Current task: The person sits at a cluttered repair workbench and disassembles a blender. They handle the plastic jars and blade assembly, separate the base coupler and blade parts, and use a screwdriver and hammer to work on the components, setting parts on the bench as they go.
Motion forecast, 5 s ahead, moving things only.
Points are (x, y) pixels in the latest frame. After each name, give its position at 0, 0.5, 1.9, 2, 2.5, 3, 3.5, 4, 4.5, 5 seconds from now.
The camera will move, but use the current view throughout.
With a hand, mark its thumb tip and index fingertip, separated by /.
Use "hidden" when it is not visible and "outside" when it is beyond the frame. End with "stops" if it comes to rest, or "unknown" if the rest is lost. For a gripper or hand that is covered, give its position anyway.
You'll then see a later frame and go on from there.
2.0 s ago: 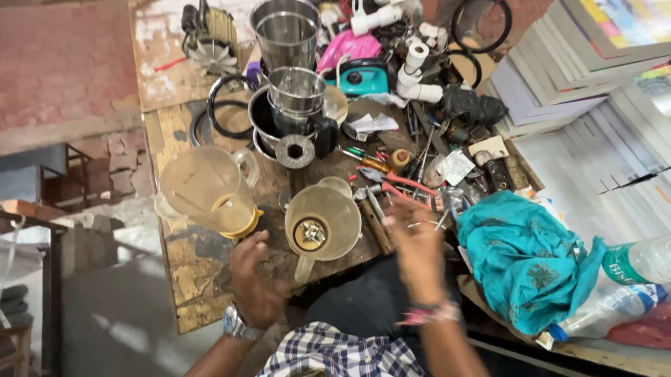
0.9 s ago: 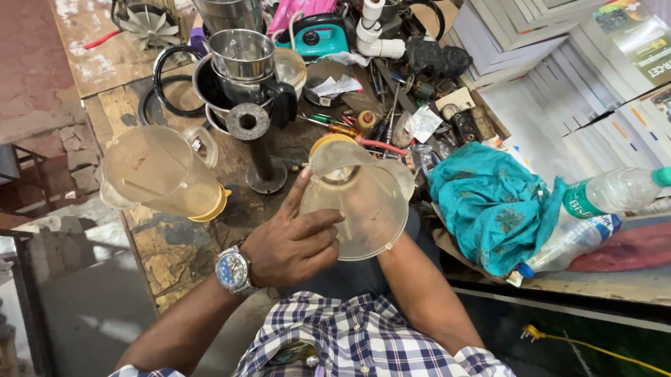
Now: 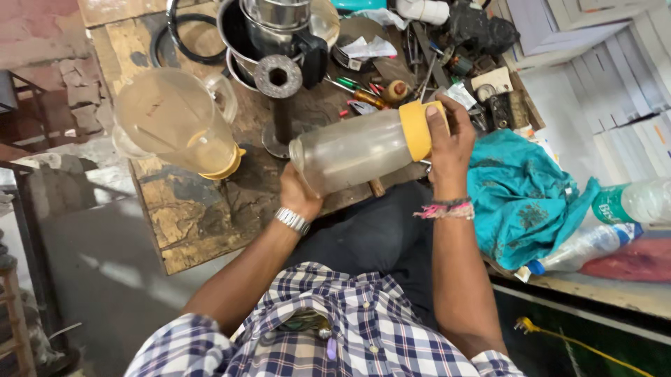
clear blender jar with yellow base and blade: (362, 149) (397, 115) (330, 171) (359, 163) (449, 34) (399, 72) stops
clear blender jug with handle: (176, 123) (176, 123) (176, 123) (176, 123) (176, 123) (176, 123) (183, 116) (191, 152) (226, 192) (240, 179)
yellow screw-on jar collar: (223, 165) (223, 165) (223, 165) (223, 165) (223, 165) (223, 165) (241, 159) (268, 167) (292, 182) (305, 176)
ball-peen hammer with wooden handle: (376, 187) (376, 187) (376, 187) (376, 187) (376, 187) (376, 187) (376, 187) (376, 187) (381, 149) (375, 140)
left hand: (295, 157)/(313, 150) (303, 164)/(302, 154) (330, 213)/(300, 199) (353, 204)/(324, 193) (454, 30)/(424, 19) (294, 133)/(267, 94) (206, 144)/(187, 155) (165, 174)/(155, 178) (185, 164)/(202, 169) (221, 197)/(227, 190)
right hand: (435, 109)/(437, 99) (481, 105)/(474, 98) (379, 141)/(390, 122) (380, 154)/(391, 137) (375, 171)/(379, 160) (376, 167)/(376, 159) (367, 171)/(364, 163) (387, 160)/(393, 154) (379, 181)/(382, 165) (361, 161)/(370, 143)

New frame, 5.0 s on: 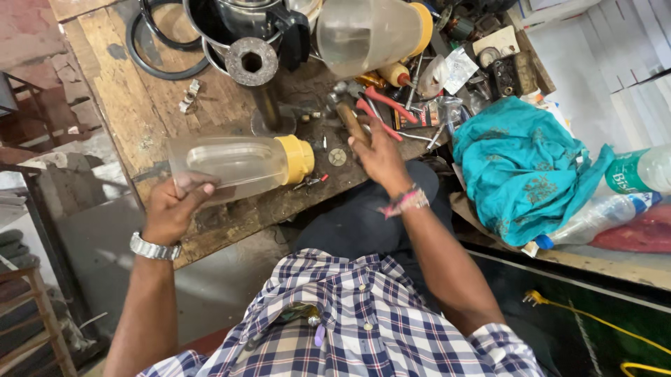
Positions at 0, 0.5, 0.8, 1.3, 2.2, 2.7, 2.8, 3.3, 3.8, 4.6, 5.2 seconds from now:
clear blender jug with handle: (229, 168) (226, 147) (229, 149) (224, 148) (221, 163) (228, 158) (229, 160) (237, 159) (228, 158) (155, 144) (147, 80)
yellow screw-on jar collar: (297, 159) (306, 133) (305, 133) (303, 133) (300, 150) (309, 150) (310, 154) (321, 153) (346, 128) (355, 133) (339, 141)
cream blade-holder disc with black gasket: hidden hidden hidden hidden hidden hidden hidden hidden (295, 143) (318, 152) (318, 152)
ball-peen hammer with wooden handle: (350, 117) (392, 134) (358, 168) (391, 146) stops
left hand: (209, 187)/(215, 180) (218, 187)/(221, 179) (223, 192)/(225, 182) (211, 186)/(214, 177) (187, 179)/(194, 173) (194, 170)/(200, 166) (195, 171)/(200, 167) (203, 170)/(208, 166) (183, 168)/(185, 164) (167, 160)/(164, 159) (192, 141)/(185, 114)
right hand: (351, 139)/(360, 120) (385, 181)/(406, 140) (363, 206)/(371, 168) (376, 197)/(399, 160) (347, 144)/(350, 127) (325, 150)/(321, 122) (329, 153)/(322, 129) (336, 152)/(326, 128) (370, 125)/(356, 111) (376, 137)/(358, 125) (362, 142)/(343, 130)

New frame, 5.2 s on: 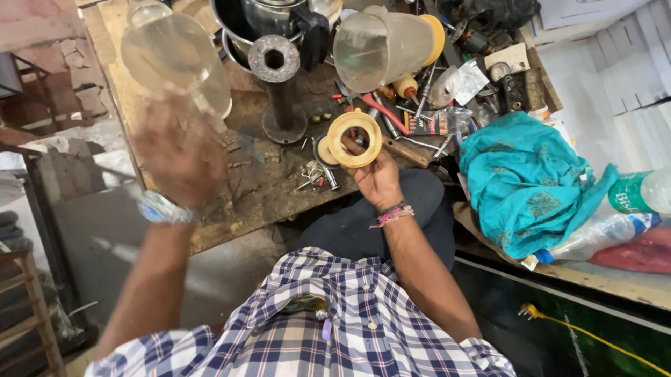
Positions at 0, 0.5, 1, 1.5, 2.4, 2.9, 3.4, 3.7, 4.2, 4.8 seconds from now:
yellow screw-on jar collar: (354, 139) (260, 155) (236, 155) stops
cream blade-holder disc with black gasket: (325, 152) (325, 152) (325, 145) (329, 126) (339, 134) (279, 145) (267, 149) (287, 147) (311, 143) (320, 136)
metal blender blade with shaft: (311, 176) (311, 176) (311, 176) (311, 176) (311, 176) (311, 176) (309, 178) (329, 142) (337, 139) (340, 139)
left hand: (212, 128)/(209, 101) (264, 186)/(250, 174) (302, 175)/(290, 153) (308, 136)/(313, 133) (316, 135)/(321, 129) (258, 121)/(292, 122) (238, 128)/(277, 127) (267, 127)/(289, 121) (296, 124)/(315, 113) (306, 118)/(328, 106)
right hand: (373, 144)/(356, 131) (348, 155)/(352, 141) (331, 151)/(333, 126) (347, 142)/(351, 120) (356, 141)/(348, 138) (338, 169)/(337, 157) (316, 179)/(319, 172) (339, 155)/(342, 147) (343, 154)/(344, 145) (343, 151)/(346, 143)

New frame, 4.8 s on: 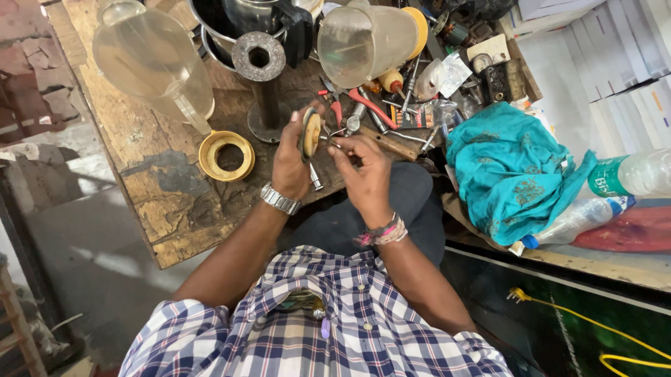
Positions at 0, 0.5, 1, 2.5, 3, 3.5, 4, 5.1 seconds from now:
cream blade-holder disc with black gasket: (310, 134) (323, 132) (328, 135) (352, 135) (338, 142) (341, 149) stops
metal blender blade with shaft: (331, 136) (338, 143) (345, 146) (351, 160) (337, 147) (340, 152) (327, 150) (325, 144)
left hand: (296, 116)/(316, 103) (322, 119)/(329, 106) (326, 115)/(335, 116) (341, 138)/(355, 125) (312, 115)/(337, 118) (319, 136)/(328, 124) (321, 144)/(326, 123) (332, 161)/(338, 143)
right hand: (335, 149)/(337, 140) (333, 159)/(348, 140) (336, 161)/(355, 133) (359, 151)/(349, 148) (361, 151)/(361, 137) (365, 149)/(364, 140) (358, 156)/(358, 140) (341, 177)/(359, 116)

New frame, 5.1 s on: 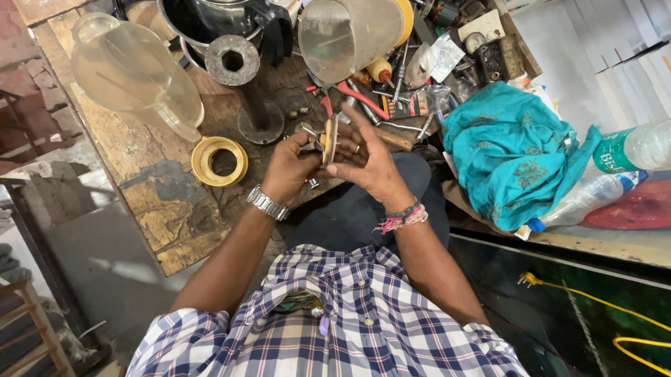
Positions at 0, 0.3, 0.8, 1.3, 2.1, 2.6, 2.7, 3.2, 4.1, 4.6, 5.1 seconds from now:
cream blade-holder disc with black gasket: (330, 140) (338, 143) (323, 165) (311, 171) (328, 171) (371, 145) (353, 151) (315, 153) stops
metal blender blade with shaft: (313, 138) (318, 143) (311, 169) (297, 169) (311, 174) (282, 149) (282, 141) (309, 120) (316, 111) (299, 11) (292, 2)
left hand: (324, 155)/(329, 137) (314, 162)/(314, 129) (312, 179)/(316, 154) (298, 174)/(304, 164) (308, 187)/(310, 165) (287, 166)/(284, 138) (288, 156)/(283, 127) (310, 133)/(303, 108) (321, 124)/(323, 91) (301, 25)/outside (291, 18)/outside
right hand: (332, 171)/(347, 107) (340, 172)/(342, 113) (328, 189)/(324, 139) (314, 202)/(300, 154) (327, 185)/(319, 148) (356, 161)/(362, 119) (347, 166)/(352, 126) (339, 128)/(337, 109) (334, 122)/(332, 109) (433, 88)/(437, 88) (432, 100)/(440, 99)

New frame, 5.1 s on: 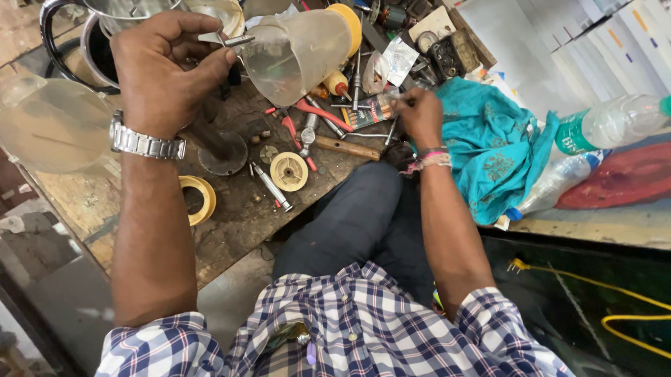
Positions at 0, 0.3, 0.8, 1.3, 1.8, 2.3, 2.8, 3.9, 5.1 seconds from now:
metal blender blade with shaft: (224, 40) (225, 40) (217, 41) (212, 53) (207, 39) (216, 78) (230, 56) (208, 61) (235, 49)
left hand: (226, 56)/(216, 31) (228, 52)/(217, 29) (224, 56)/(215, 32) (218, 63)/(205, 35) (213, 54)/(200, 14) (220, 93)/(211, 59) (234, 72)/(220, 36) (215, 76)/(205, 47) (236, 67)/(234, 35)
right hand: (395, 102)/(403, 100) (414, 99)/(418, 89) (402, 136)/(404, 125) (395, 254)/(397, 260) (352, 236)/(353, 245) (379, 222)/(380, 231) (434, 172)/(437, 173) outside (278, 46)/(269, 43)

